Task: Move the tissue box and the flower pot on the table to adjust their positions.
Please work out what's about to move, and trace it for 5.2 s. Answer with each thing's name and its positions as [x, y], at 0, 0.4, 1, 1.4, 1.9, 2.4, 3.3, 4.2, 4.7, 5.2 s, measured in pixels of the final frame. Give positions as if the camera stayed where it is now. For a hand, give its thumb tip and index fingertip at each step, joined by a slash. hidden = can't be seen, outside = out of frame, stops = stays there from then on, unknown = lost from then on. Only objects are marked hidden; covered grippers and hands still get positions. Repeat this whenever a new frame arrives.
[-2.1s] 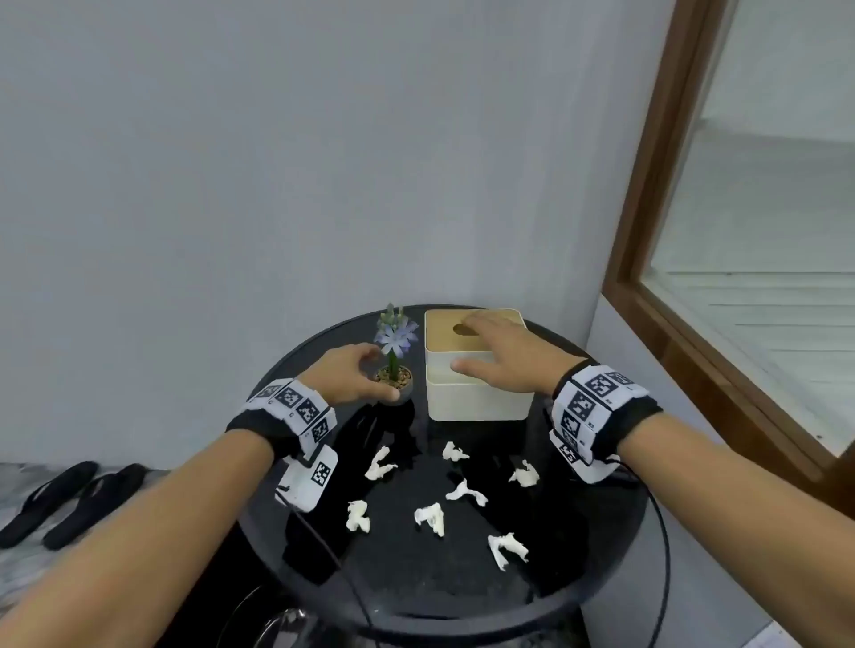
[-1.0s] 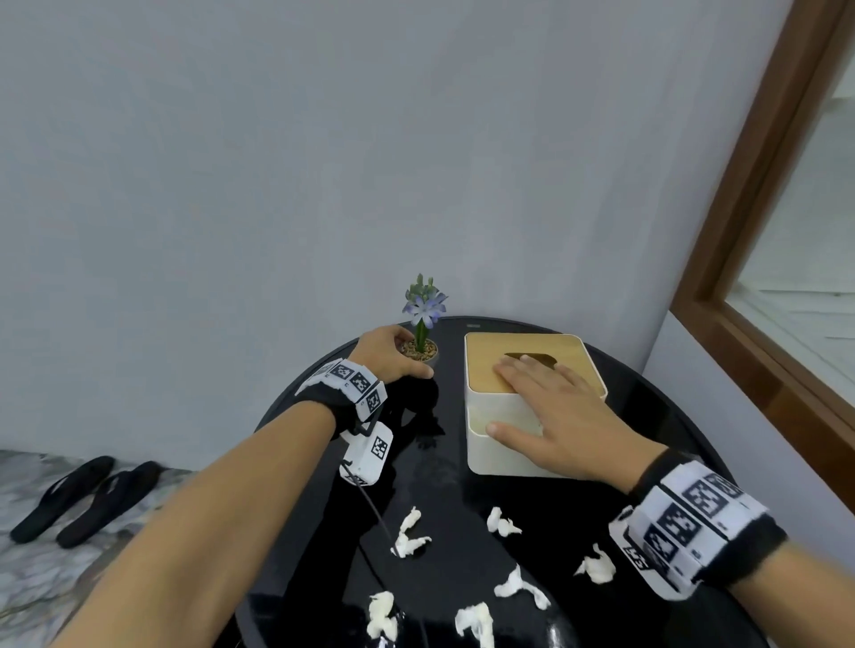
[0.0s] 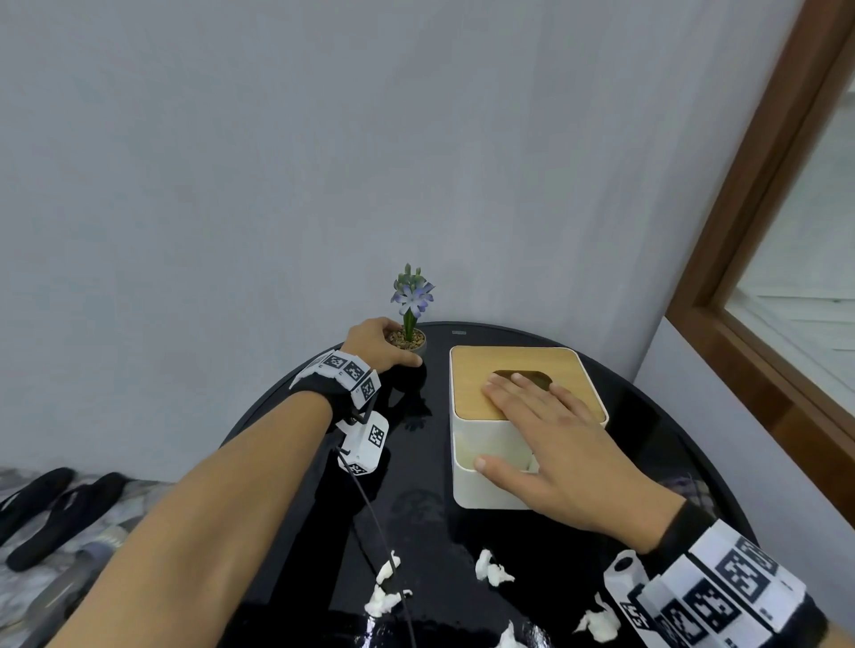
white tissue box with wooden lid: [518, 425] [518, 425] [518, 425] [523, 426] [519, 420] [512, 362] [500, 340] stops
left hand: [424, 362]/[401, 332] [424, 361]/[388, 326] [451, 411]/[424, 375] [503, 479]/[477, 414] [493, 483]/[473, 417] [488, 404]/[470, 362] [473, 374]/[463, 337] [473, 383]/[453, 340] [476, 416]/[441, 359] outside/[388, 564]
right hand: [482, 456]/[483, 380] [481, 457]/[482, 381] [539, 449]/[557, 369] [574, 499]/[593, 438] [567, 487]/[584, 431] [553, 405]/[570, 369] [533, 374]/[548, 343] [541, 383]/[554, 349] [552, 436]/[562, 378] [626, 603]/[632, 518]

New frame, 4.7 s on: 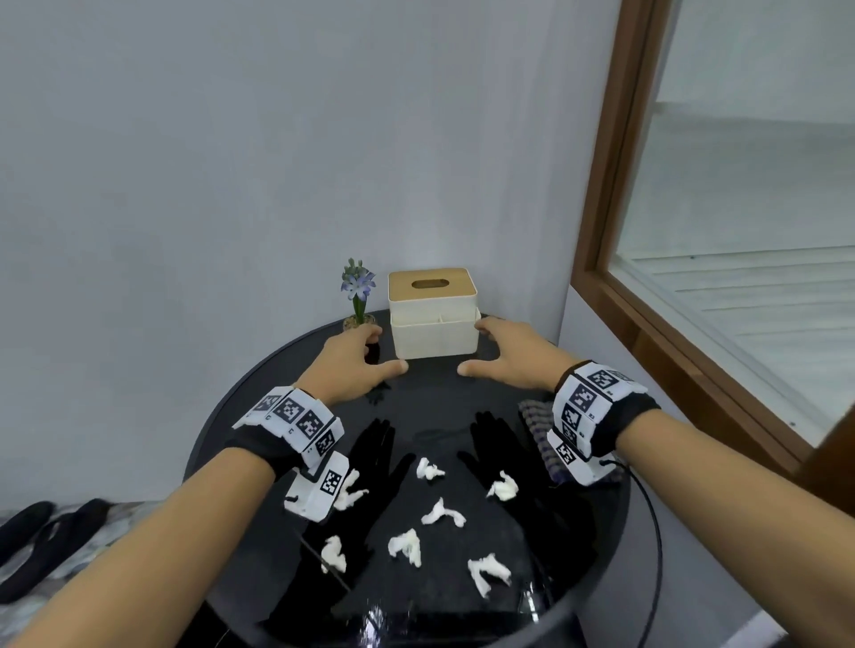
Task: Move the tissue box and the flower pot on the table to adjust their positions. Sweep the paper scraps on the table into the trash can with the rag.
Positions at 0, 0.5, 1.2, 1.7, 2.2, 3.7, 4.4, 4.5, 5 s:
gray checkered rag: [544, 434] [544, 434] [546, 429] [545, 442] [435, 502] [304, 504] [400, 449] [377, 458] [289, 518]
crumpled white paper scrap: [350, 493] [350, 493] [350, 493] [350, 493] [350, 493] [302, 518] [294, 532] [294, 532] [286, 552]
crumpled white paper scrap: [429, 469] [429, 469] [429, 469] [429, 469] [429, 469] [429, 469] [429, 469] [395, 479] [327, 535]
crumpled white paper scrap: [442, 513] [442, 513] [442, 513] [442, 513] [425, 523] hidden hidden hidden hidden
left hand: [406, 363]/[380, 327] [365, 519]/[340, 459] outside/[387, 574] [412, 647]/[385, 579] outside/[382, 576] [294, 636]/[262, 566] [295, 631]/[262, 561] [295, 633]/[262, 563] [291, 636]/[258, 564]
right hand: [461, 368]/[471, 329] [506, 461]/[517, 414] [532, 443]/[549, 423] [552, 460]/[549, 443] [440, 522]/[440, 517] [326, 520]/[326, 517] [423, 450]/[426, 454] [399, 460]/[403, 462] [318, 502]/[327, 513]

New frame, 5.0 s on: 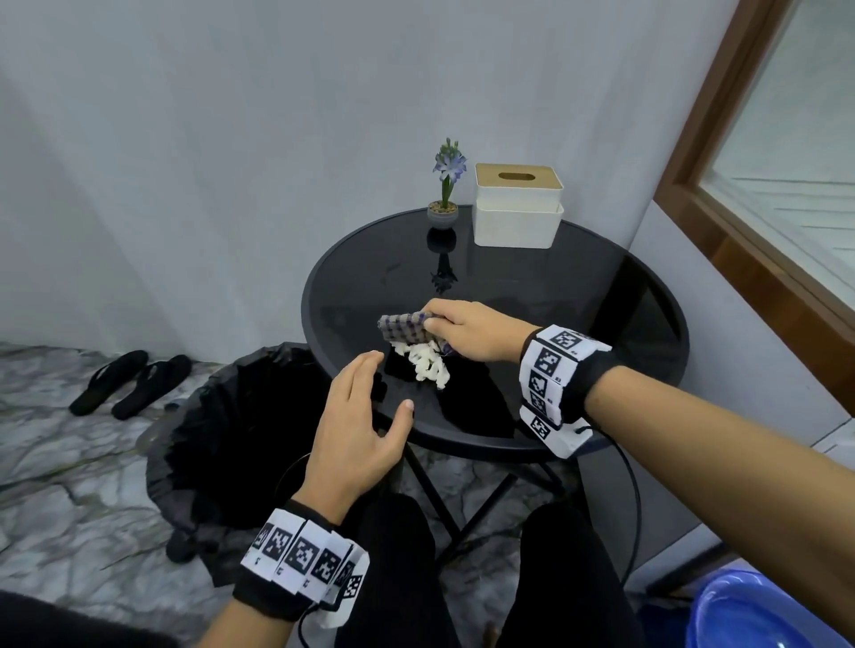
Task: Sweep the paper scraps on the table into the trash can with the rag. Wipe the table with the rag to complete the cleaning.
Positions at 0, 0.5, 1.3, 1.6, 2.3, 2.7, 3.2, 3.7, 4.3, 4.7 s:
gray checkered rag: [406, 326] [454, 336] [399, 335] [347, 321] [268, 284] [294, 262] [310, 308] [284, 332] [354, 323] [325, 312]
crumpled white paper scrap: [403, 349] [398, 350] [373, 349] [323, 342] hidden hidden hidden hidden hidden hidden
left hand: [408, 402]/[382, 353] [390, 393]/[364, 351] [335, 397]/[311, 357] [298, 389]/[279, 356] [258, 372]/[241, 348] [255, 379]/[236, 353] [272, 375]/[252, 347] [278, 382]/[255, 356] [304, 347]/[295, 322] [307, 348]/[300, 326]
right hand: [428, 319]/[431, 333] [471, 339]/[481, 343] [407, 359]/[412, 350] [349, 347]/[360, 333] [277, 296]/[283, 297] [314, 258]/[316, 271] [318, 324]/[322, 311] [298, 333]/[305, 339] [348, 339]/[360, 319] [323, 326]/[328, 312]

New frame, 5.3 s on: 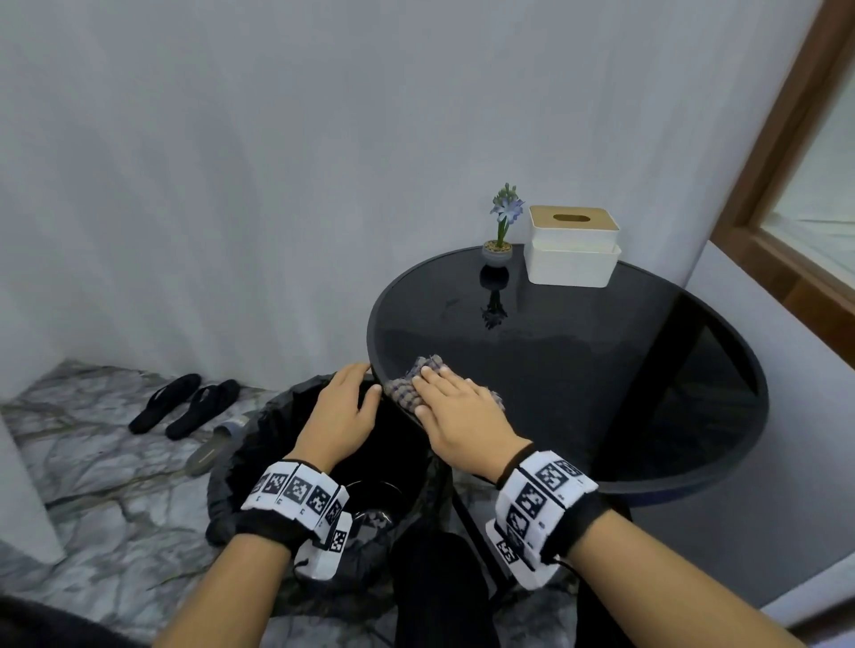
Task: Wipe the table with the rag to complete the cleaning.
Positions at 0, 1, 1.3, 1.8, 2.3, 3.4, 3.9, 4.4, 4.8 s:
gray checkered rag: [418, 383] [519, 421] [595, 412] [599, 399] [635, 394] [599, 360] [664, 348] [553, 363] [520, 401]
left hand: [377, 384]/[377, 366] [442, 386]/[426, 357] [467, 384]/[450, 351] [469, 387]/[449, 356] [475, 391]/[452, 361] [478, 395]/[454, 363] [478, 394]/[454, 361] [475, 390]/[452, 359] [470, 388]/[448, 359]
right hand: [420, 404]/[415, 371] [528, 456]/[519, 412] [612, 446]/[593, 406] [606, 425]/[591, 398] [642, 424]/[632, 387] [602, 378]/[598, 349] [653, 360]/[662, 341] [544, 384]/[550, 354] [521, 431]/[516, 388]

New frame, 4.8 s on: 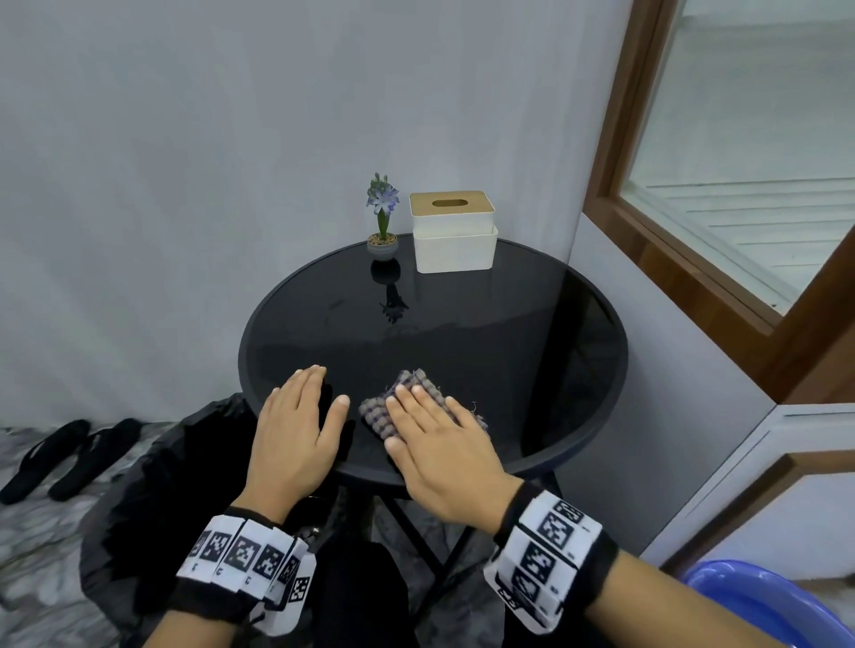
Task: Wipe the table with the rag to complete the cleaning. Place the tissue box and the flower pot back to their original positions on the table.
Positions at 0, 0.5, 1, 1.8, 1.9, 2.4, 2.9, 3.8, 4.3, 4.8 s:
gray checkered rag: [395, 404] [491, 387] [545, 339] [561, 319] [562, 318] [562, 318] [565, 313] stops
left hand: [342, 399]/[323, 369] [362, 399]/[345, 369] [405, 398]/[387, 369] [408, 403]/[388, 369] [408, 403]/[388, 370] [406, 393]/[387, 357] [407, 349]/[383, 314] [383, 263]/[358, 239] [421, 248]/[400, 237] [434, 248]/[423, 234]
right hand: [393, 437]/[390, 391] [491, 416]/[489, 378] [541, 358]/[542, 329] [553, 332]/[561, 306] [553, 331]/[562, 305] [548, 331]/[561, 305] [537, 324]/[548, 309] [450, 236]/[466, 214] [479, 239]/[491, 233] [477, 244]/[485, 236]

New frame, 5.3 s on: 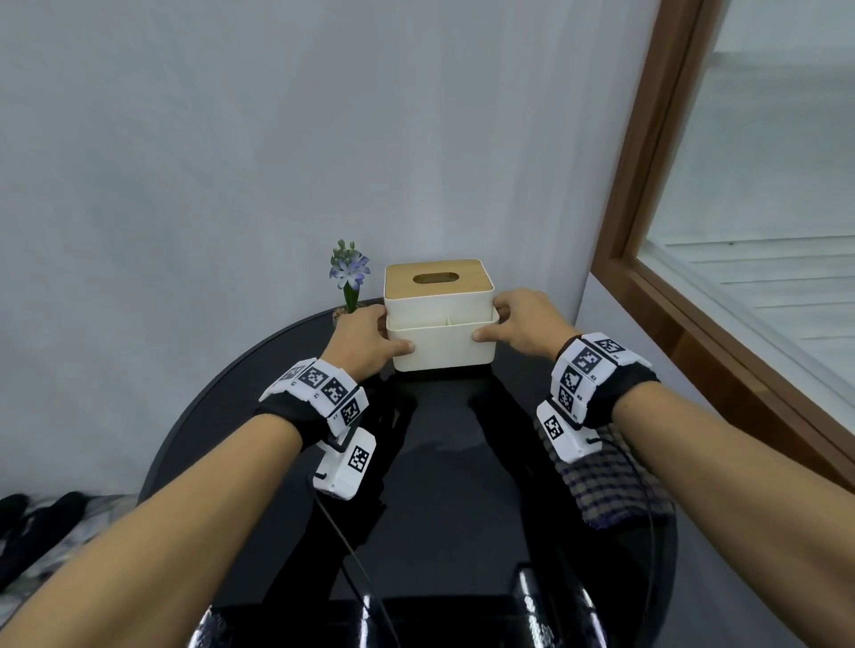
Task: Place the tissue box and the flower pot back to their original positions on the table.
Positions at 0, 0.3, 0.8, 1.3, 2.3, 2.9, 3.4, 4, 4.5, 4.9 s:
white tissue box with wooden lid: [440, 315] [449, 339] [465, 387] [465, 409] [464, 410] [464, 401] [462, 387] stops
left hand: [414, 348]/[403, 324] [415, 373]/[405, 342] [421, 434]/[410, 388] [417, 466]/[405, 403] [421, 461]/[408, 399] [427, 451]/[402, 396] [428, 438]/[400, 387] [425, 444]/[399, 387] [370, 392]/[331, 348] [363, 349]/[325, 326]
right hand: [473, 335]/[480, 321] [483, 365]/[496, 347] [506, 435]/[529, 408] [511, 473]/[532, 429] [503, 481]/[526, 413] [518, 455]/[525, 401] [514, 431]/[516, 382] [514, 429]/[521, 375] [446, 376]/[470, 324] [419, 365]/[442, 327]

